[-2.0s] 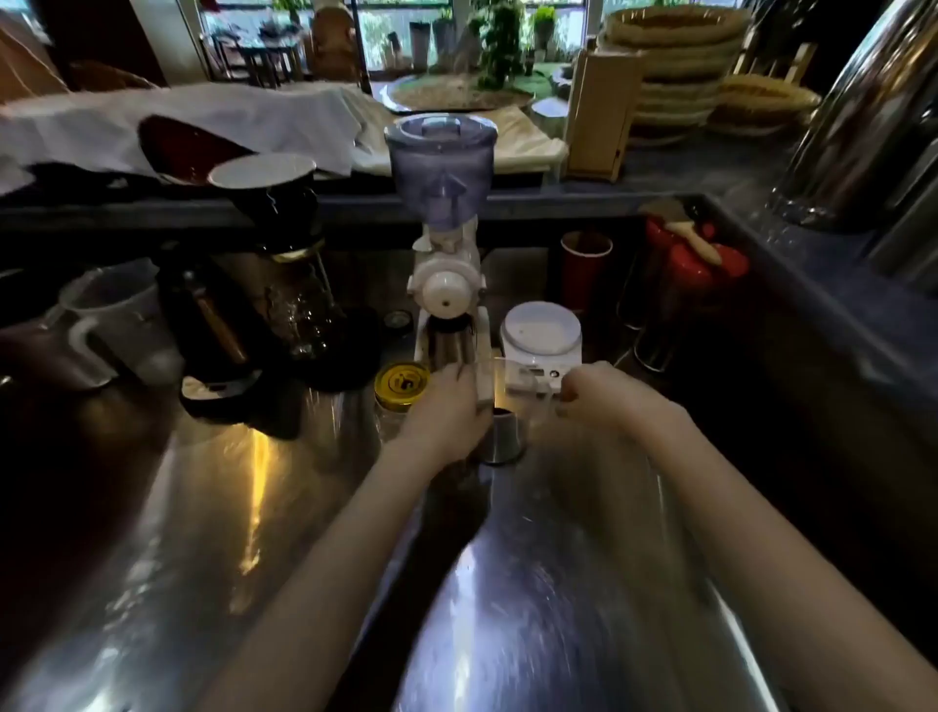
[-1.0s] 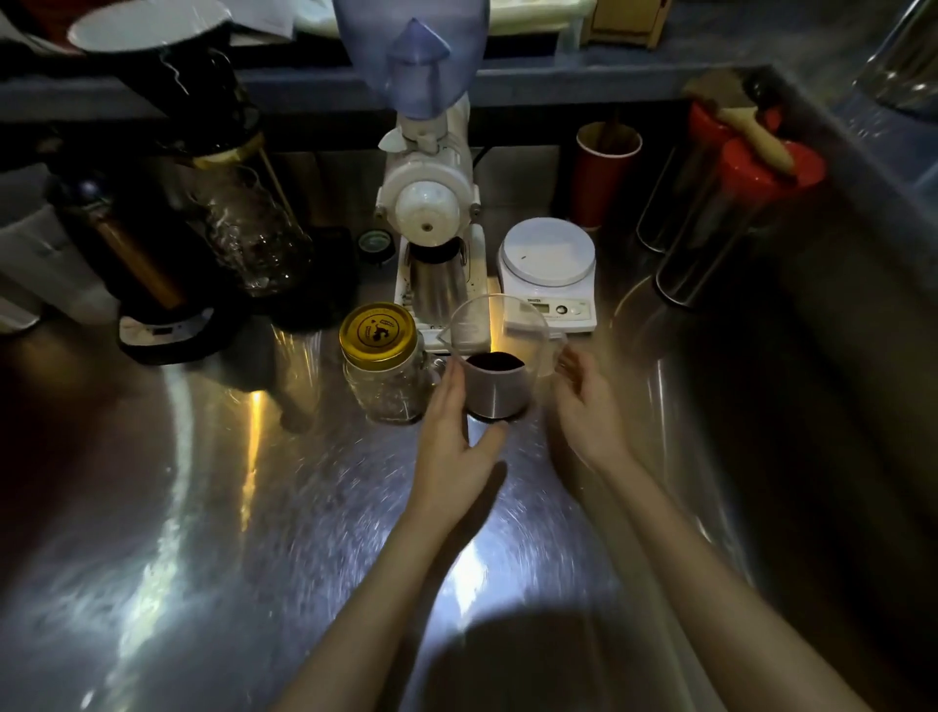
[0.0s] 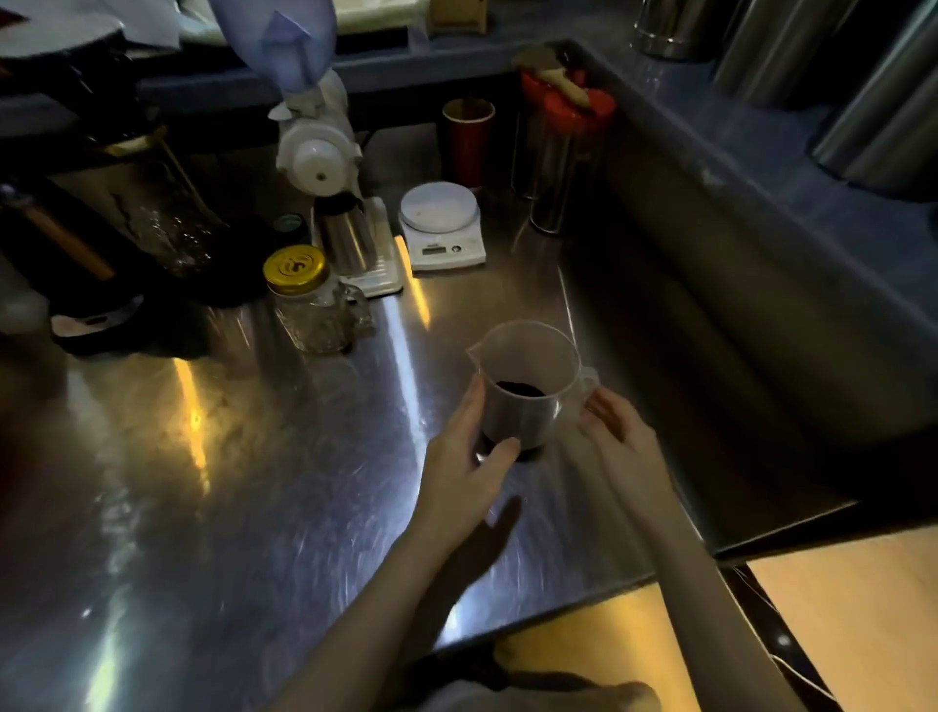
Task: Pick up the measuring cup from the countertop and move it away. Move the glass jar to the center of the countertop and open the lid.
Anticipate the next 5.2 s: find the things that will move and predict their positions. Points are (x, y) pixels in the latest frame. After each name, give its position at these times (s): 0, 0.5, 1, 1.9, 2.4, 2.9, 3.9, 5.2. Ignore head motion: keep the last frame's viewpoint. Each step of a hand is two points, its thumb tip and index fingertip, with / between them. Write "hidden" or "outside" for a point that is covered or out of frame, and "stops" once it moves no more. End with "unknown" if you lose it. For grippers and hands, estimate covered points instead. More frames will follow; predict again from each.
clear plastic measuring cup: (523, 386) (523, 395) (518, 405) stops
glass jar with handle: (312, 308) (312, 308) (312, 308) (316, 312) (307, 298) (354, 383) (373, 446) (369, 420)
gold metal jar lid: (295, 269) (295, 269) (295, 269) (305, 274) (294, 252) (343, 330) (360, 399) (375, 354)
left hand: (513, 441)/(494, 362) (507, 456)/(487, 381) (431, 343)/(417, 337) (322, 331)/(282, 292) (315, 310)/(276, 280) (363, 397)/(321, 353) (387, 453)/(320, 371) (389, 459)/(350, 388)
right hand: (573, 409)/(576, 392) (584, 423)/(580, 394) (531, 301)/(535, 314) (348, 298)/(354, 295) (341, 280)/(345, 271) (390, 358)/(391, 349) (372, 368)/(356, 324) (394, 380)/(357, 339)

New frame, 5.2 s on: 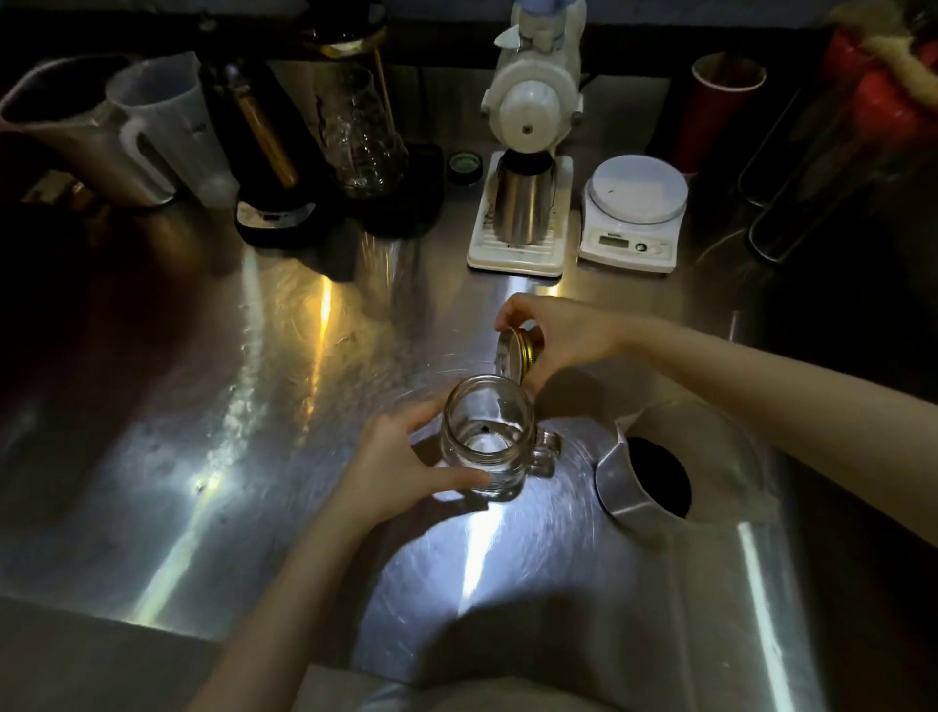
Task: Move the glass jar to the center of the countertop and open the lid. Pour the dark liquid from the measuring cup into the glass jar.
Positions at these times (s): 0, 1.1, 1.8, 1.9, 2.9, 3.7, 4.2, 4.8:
clear plastic measuring cup: (667, 470) (667, 470) (667, 470) (667, 470) (667, 470) (634, 467) (599, 404) (613, 209)
glass jar with handle: (488, 439) (487, 440) (488, 435) (482, 436) (475, 448) (474, 452) (479, 443) (456, 341)
gold metal jar lid: (514, 354) (518, 404) stops
left hand: (495, 493)/(481, 396) (530, 492)/(459, 402) (459, 454)/(441, 417) (444, 438)/(439, 409) (418, 419)/(434, 402) (418, 420)/(433, 452) (428, 391)/(445, 414) (382, 257)/(385, 337)
right hand: (525, 393)/(499, 328) (485, 305)/(461, 360) (532, 332)/(515, 386) (529, 343)/(523, 400) (705, 431)/(691, 419) (708, 476)/(695, 486) (666, 385)/(658, 398) (671, 39)/(695, 148)

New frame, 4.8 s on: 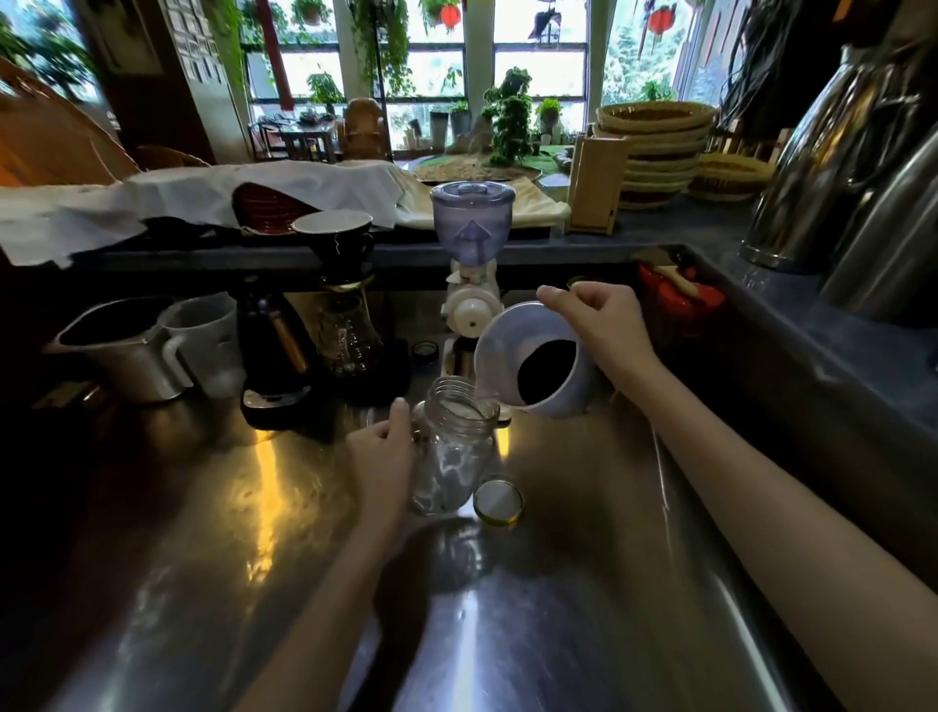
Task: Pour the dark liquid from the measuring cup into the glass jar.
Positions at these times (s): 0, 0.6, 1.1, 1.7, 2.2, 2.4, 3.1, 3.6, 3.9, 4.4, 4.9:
clear plastic measuring cup: (533, 360) (507, 368) (507, 372) stops
glass jar with handle: (453, 446) (480, 469) (486, 468) (493, 469) stops
left hand: (401, 399)/(408, 447) (433, 428)/(443, 472) (440, 430)/(446, 473) (447, 432)/(455, 471) (447, 433)/(453, 470) (447, 432)/(455, 467) stops
right hand: (541, 286)/(563, 327) (475, 311)/(534, 319) (470, 319)/(523, 322) (468, 331)/(518, 326) (464, 333)/(514, 329) (464, 333)/(511, 331) (464, 335)/(516, 330) (464, 336)/(515, 333) (461, 338)/(512, 334) (465, 335)/(516, 332) (465, 342)/(514, 340)

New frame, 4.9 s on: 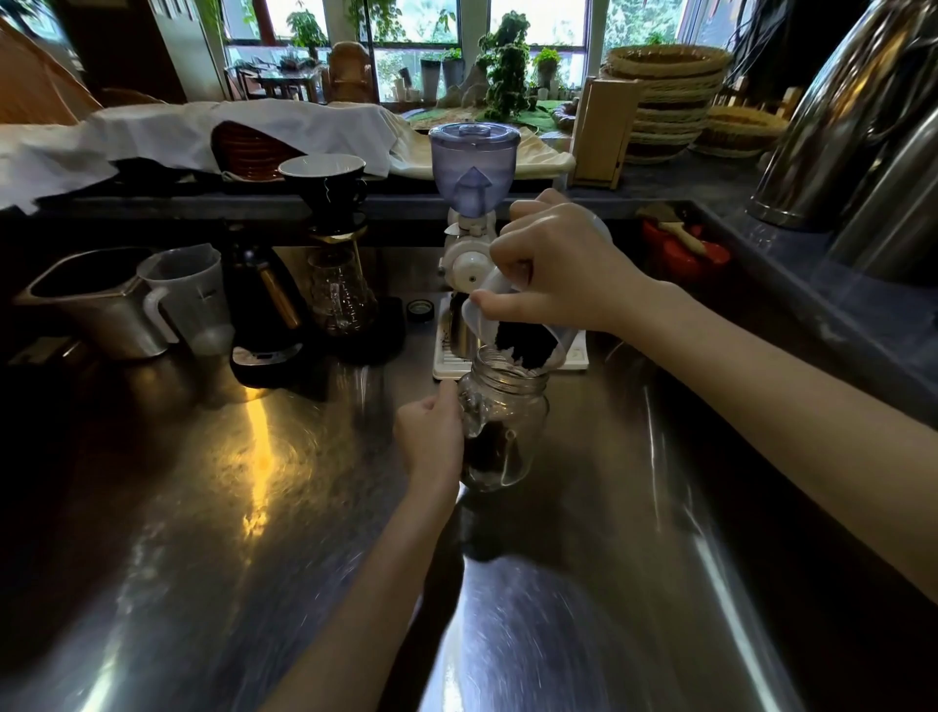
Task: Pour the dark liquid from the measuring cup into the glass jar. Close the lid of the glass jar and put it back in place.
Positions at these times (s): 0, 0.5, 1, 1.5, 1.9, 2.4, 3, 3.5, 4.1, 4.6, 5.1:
clear plastic measuring cup: (523, 323) (526, 322) (529, 315) (531, 294) (528, 278) (528, 276) (532, 287) (546, 338) (576, 440) (574, 450) (566, 443)
glass jar with handle: (503, 426) (505, 426) (506, 424) (505, 422) (504, 420) (505, 418) (496, 423) (494, 441) (493, 490) stops
left hand: (454, 386)/(463, 418) (456, 386)/(464, 419) (457, 383)/(463, 417) (456, 382)/(461, 414) (455, 382)/(463, 415) (457, 382)/(468, 415) (451, 388)/(468, 422) (448, 408)/(456, 440) (447, 472)/(465, 481) (439, 477)/(457, 484) (451, 487)/(447, 458)
right hand: (472, 289)/(526, 286) (474, 283)/(530, 282) (475, 285)/(529, 283) (470, 294)/(525, 291) (475, 305)/(527, 303) (477, 321)/(527, 313) (493, 336)/(538, 330) (569, 285)/(590, 322) (611, 402)/(603, 416) (609, 412)/(603, 435) (551, 369)/(549, 377)

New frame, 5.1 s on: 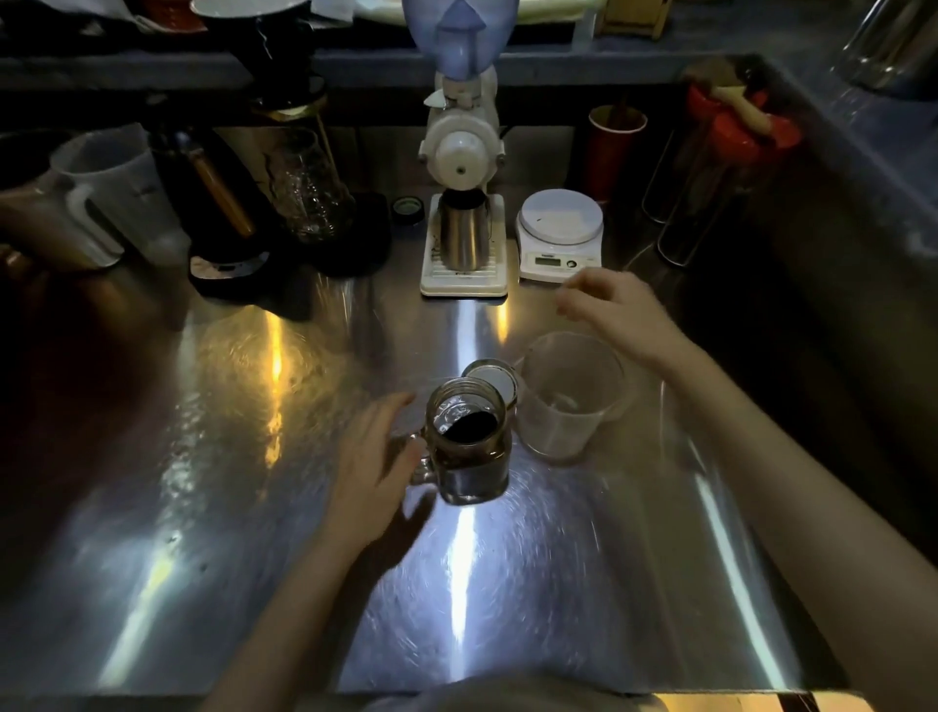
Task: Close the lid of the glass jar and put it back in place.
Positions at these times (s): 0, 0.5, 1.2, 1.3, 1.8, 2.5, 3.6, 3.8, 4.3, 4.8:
glass jar with handle: (469, 440) (467, 431) (465, 430) (464, 432) (454, 450) (461, 454) (457, 450) (456, 449) (464, 459) (451, 445)
gold metal jar lid: (491, 383) (491, 385) (450, 312) (451, 321) (462, 406) (465, 413) (467, 411) (466, 411) (466, 410) (453, 393)
left hand: (425, 435)/(424, 398) (496, 468)/(447, 386) (499, 470)/(459, 389) (498, 473)/(456, 389) (486, 477)/(457, 401) (487, 474)/(448, 391) (492, 476)/(449, 392) (489, 470)/(453, 395) (426, 441)/(413, 421) (415, 416)/(420, 433)
right hand: (551, 294)/(548, 302) (453, 393)/(470, 357) (430, 296)/(432, 291) (440, 316)/(447, 291) (447, 452)/(482, 398) (436, 464)/(487, 391) (443, 443)/(461, 366) (436, 438)/(461, 382) (534, 415)/(511, 431) (481, 390)/(476, 417)

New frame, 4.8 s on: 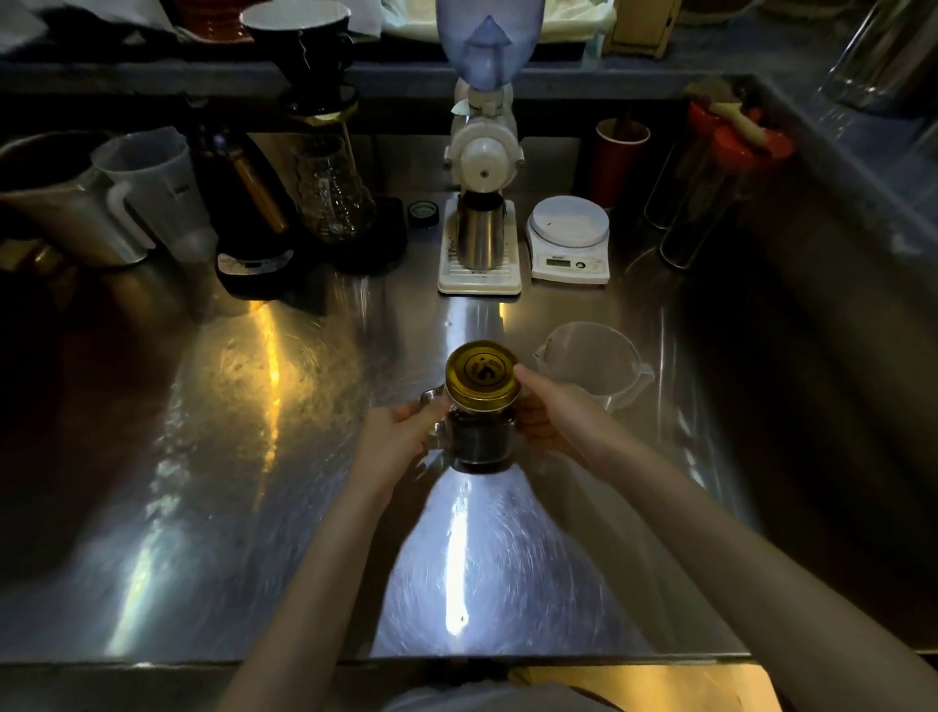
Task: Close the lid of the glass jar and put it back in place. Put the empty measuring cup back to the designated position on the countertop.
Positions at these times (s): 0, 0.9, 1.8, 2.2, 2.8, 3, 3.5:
clear plastic measuring cup: (589, 374) (589, 374) (589, 374) (589, 374) (583, 376) (574, 337) (533, 284)
glass jar with handle: (481, 423) (448, 283) (450, 291) stops
gold metal jar lid: (482, 374) (445, 242) stops
left hand: (448, 394)/(454, 410) (418, 258)/(422, 273) (429, 254)/(428, 251) (522, 349)/(520, 311) (561, 400)/(549, 356) (556, 360)/(539, 314) (518, 308)/(509, 276)
right hand: (510, 370)/(501, 399) (468, 239)/(464, 270) (481, 252)/(489, 275) (618, 290)/(600, 283) (628, 392)/(625, 361) (622, 354)/(619, 326) (575, 295)/(566, 270)

